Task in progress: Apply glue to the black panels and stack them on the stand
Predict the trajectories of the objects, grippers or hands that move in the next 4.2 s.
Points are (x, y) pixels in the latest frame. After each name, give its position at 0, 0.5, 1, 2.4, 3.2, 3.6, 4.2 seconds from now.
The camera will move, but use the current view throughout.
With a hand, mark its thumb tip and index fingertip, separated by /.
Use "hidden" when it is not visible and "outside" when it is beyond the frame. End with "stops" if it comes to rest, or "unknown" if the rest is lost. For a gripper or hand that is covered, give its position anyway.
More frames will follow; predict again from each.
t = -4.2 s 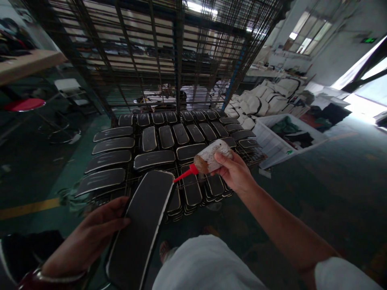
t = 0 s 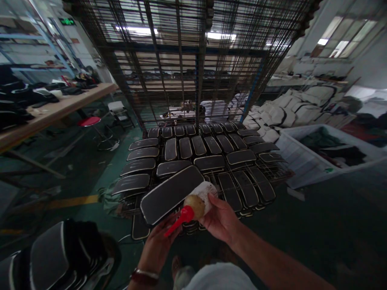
glue bottle with red nozzle: (197, 203) (200, 212) (234, 172) (231, 184) (220, 212) (216, 223) (210, 200)
black panel with white edging: (172, 193) (170, 214) (166, 228) (167, 223) (167, 220) (162, 215) (165, 209)
left hand: (171, 223)/(167, 216) (169, 212)/(172, 191) (153, 200)/(161, 186) (164, 218)/(166, 206) (166, 212)/(171, 198) (162, 207)/(165, 195) (161, 210)/(161, 199)
right hand: (208, 195)/(201, 192) (210, 203)/(201, 200) (243, 173)/(239, 159) (236, 185)/(239, 174) (225, 221)/(228, 190) (222, 237)/(224, 196) (216, 196)/(214, 192)

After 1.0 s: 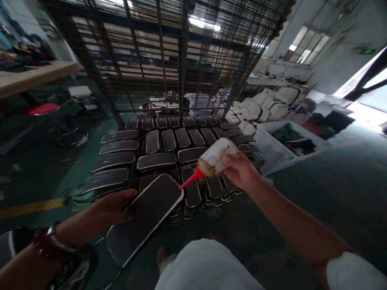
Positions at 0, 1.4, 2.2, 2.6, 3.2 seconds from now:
glue bottle with red nozzle: (215, 159) (212, 171) (201, 197) (198, 206) (192, 188)
black panel with white edging: (146, 219) (148, 215) (148, 212) (143, 208) (146, 202)
left hand: (132, 192)/(141, 178) (144, 210)/(146, 198) (146, 204)/(152, 190) (142, 200)/(146, 188) (141, 203)/(140, 192)
right hand: (223, 158)/(220, 147) (217, 170)/(220, 161) (206, 204)/(209, 176) (203, 218)/(205, 182) (198, 183)/(197, 181)

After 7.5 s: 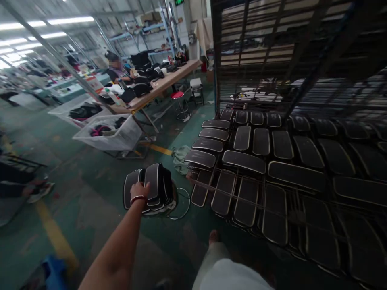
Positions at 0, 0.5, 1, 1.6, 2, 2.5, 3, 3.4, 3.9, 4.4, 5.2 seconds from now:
glue bottle with red nozzle: hidden hidden (365, 228) outside outside outside outside outside outside outside outside
black panel with white edging: (152, 182) (150, 180) (165, 176) (275, 235) (285, 244) (267, 229) (283, 227) (298, 226) (299, 230) (289, 225) (271, 193)
left hand: (151, 183)/(146, 182) (158, 176)/(145, 176) (168, 175)/(165, 168) (282, 215)/(277, 210) (290, 220)/(289, 215) (271, 205)/(266, 194) unknown

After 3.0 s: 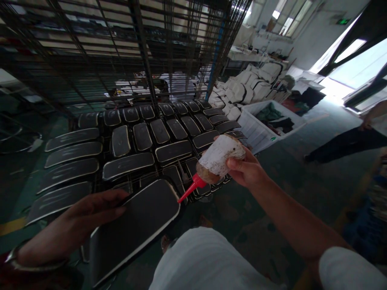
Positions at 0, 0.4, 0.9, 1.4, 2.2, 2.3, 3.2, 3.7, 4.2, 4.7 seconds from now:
glue bottle with red nozzle: (218, 161) (221, 152) (215, 162) (208, 186) (206, 194) (212, 184) (213, 188) (196, 186) (188, 191) (196, 205)
black panel with white edging: (138, 229) (141, 220) (141, 223) (141, 222) (132, 199) (132, 196) (139, 183) (139, 174) (149, 188) (163, 205)
right hand: (227, 162)/(221, 141) (227, 151)/(229, 143) (222, 160)/(223, 153) (215, 188)/(217, 167) (213, 200)/(214, 171) (219, 190)/(223, 165) (219, 195)/(225, 168) (207, 180)/(198, 178) (200, 181)/(190, 179) (206, 194)/(194, 191)

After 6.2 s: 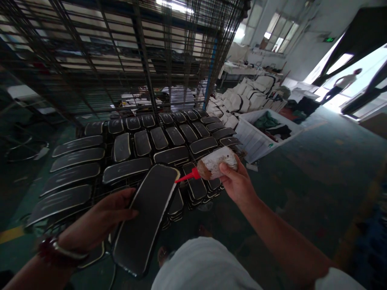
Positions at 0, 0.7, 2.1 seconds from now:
glue bottle with red nozzle: (215, 164) (203, 185) (190, 166)
black panel with white edging: (146, 217) (146, 214) (152, 206)
left hand: (143, 214)/(151, 198) (145, 208)/(151, 192) (149, 206)/(154, 191)
right hand: (220, 165)/(223, 153) (208, 188)/(212, 169) (193, 165)/(198, 156)

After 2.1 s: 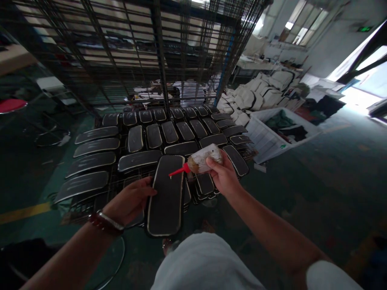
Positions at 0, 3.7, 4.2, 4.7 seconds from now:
black panel with white edging: hidden outside outside (3, 275)
left hand: (163, 194)/(168, 181) outside outside outside

